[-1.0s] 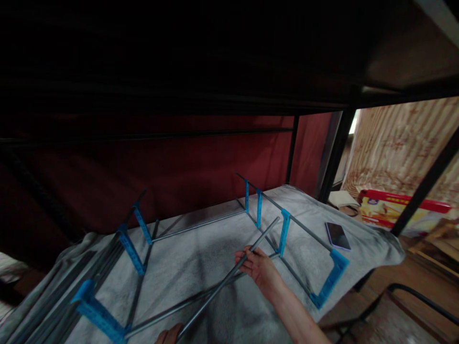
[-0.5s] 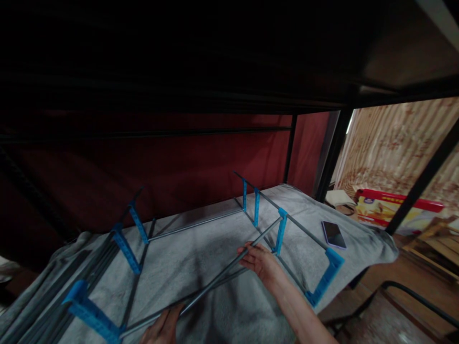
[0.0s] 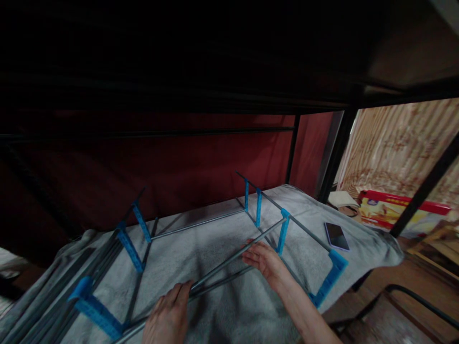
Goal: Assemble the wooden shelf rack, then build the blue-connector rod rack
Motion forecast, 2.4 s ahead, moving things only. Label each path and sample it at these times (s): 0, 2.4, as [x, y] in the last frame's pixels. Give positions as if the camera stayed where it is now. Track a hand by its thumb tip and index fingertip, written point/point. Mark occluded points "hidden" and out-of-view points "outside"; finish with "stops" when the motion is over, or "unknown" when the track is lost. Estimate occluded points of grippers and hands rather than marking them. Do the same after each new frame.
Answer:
loose gray metal rod: [219, 268] [202, 270]
left hand: [174, 302]/[192, 285] [222, 260]/[221, 257]
right hand: [252, 246]/[251, 244] [285, 220]/[282, 219]

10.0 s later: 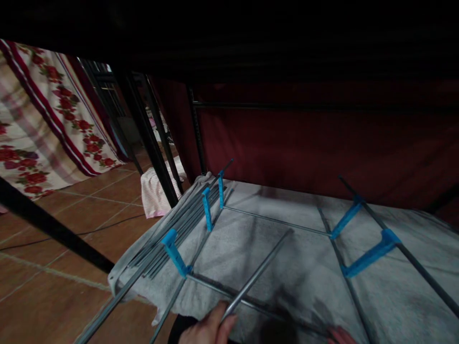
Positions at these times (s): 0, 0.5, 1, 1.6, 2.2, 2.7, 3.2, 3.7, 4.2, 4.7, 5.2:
loose gray metal rod: hidden [261, 242] [271, 217] [268, 201] [268, 198] [269, 195] [268, 191] [268, 187] [269, 189] [271, 189] [264, 188]

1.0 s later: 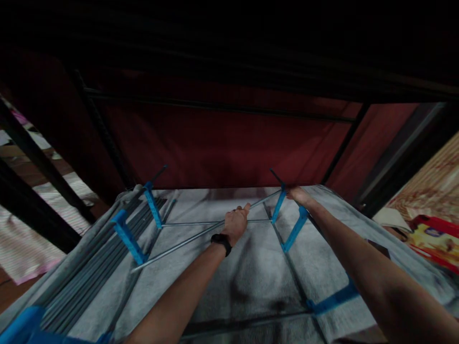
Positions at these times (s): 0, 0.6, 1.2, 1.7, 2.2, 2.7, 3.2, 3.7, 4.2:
loose gray metal rod: [217, 226] [212, 208] [213, 205] [213, 202] [211, 198] [210, 194] [211, 196] [214, 195] [206, 195]
left hand: [244, 213]/[249, 206] [239, 207]/[246, 200] [238, 203]/[245, 198] [238, 202]/[246, 196] [246, 196]/[245, 197] [245, 194]/[244, 196] [245, 194]/[244, 198] [243, 197]/[244, 195] [214, 198]/[219, 198]

